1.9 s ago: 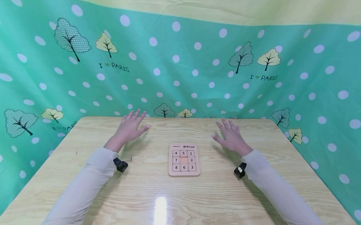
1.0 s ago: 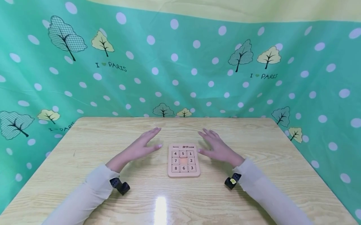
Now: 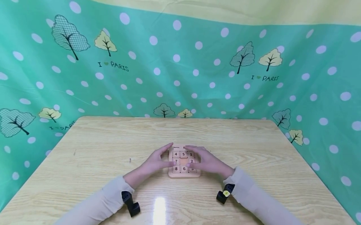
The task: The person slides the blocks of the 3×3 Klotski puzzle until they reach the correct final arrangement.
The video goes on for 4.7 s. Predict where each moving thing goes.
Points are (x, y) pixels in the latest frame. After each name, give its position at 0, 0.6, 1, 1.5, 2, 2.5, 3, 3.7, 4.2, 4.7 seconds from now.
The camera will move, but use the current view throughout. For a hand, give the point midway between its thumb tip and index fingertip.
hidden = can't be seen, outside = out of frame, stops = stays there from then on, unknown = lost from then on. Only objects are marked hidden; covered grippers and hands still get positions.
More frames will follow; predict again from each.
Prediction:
right hand: (183, 157) (183, 157) (183, 156) (183, 156) (183, 157) (184, 160) (183, 155) (172, 154) stops

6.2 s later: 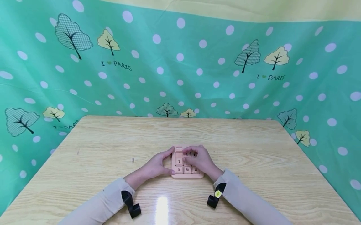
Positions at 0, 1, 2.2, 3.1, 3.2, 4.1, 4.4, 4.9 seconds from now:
number 8 puzzle tile: (179, 169) (179, 169) (179, 169) (179, 168) (179, 166) (179, 162) stops
right hand: (180, 156) (178, 160) (178, 165) (178, 169) (178, 168) (181, 166) (187, 169) (189, 172)

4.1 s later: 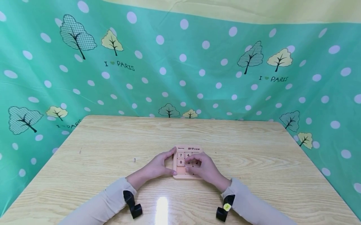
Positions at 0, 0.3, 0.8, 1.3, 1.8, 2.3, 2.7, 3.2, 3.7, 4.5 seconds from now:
number 6 puzzle tile: (189, 170) (189, 170) (189, 170) (185, 170) (181, 170) stops
number 3 puzzle tile: (197, 171) (197, 171) (197, 171) (197, 171) (197, 171) (197, 171) (197, 171) (197, 171) (192, 171) (189, 170)
right hand: (183, 167) (189, 170) (191, 172) (187, 172) (183, 172) (196, 171) (198, 172) (198, 172) (194, 172) (194, 168)

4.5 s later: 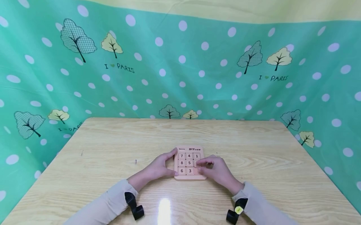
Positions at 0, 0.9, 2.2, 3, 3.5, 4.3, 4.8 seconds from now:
number 2 puzzle tile: (197, 163) (197, 164) (198, 172) stops
right hand: (195, 168) (198, 166) (197, 158) (197, 162) (195, 162) (183, 157) (184, 157)

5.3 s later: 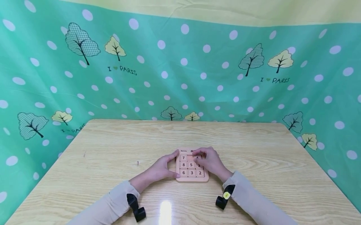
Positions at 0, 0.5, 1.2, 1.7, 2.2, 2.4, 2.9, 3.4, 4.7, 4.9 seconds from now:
number 7 puzzle tile: (183, 158) (183, 158) (184, 157) (188, 158) stops
right hand: (191, 159) (184, 158) (178, 157) (183, 158) (186, 158) (184, 162) (183, 166) (183, 162) (184, 172) (184, 173)

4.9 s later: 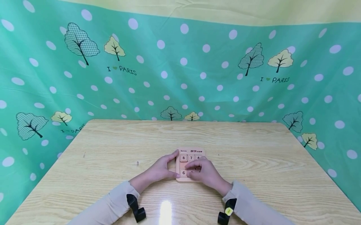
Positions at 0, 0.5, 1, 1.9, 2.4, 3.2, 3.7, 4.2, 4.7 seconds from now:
number 6 puzzle tile: (183, 173) (183, 171) (183, 167) stops
number 3 puzzle tile: (192, 173) (192, 173) (192, 173) (192, 173) (192, 173) (189, 173) (184, 173) stops
right hand: (184, 173) (183, 173) (182, 168) (183, 167) (191, 173) (190, 175) (185, 175) (185, 174) (198, 173)

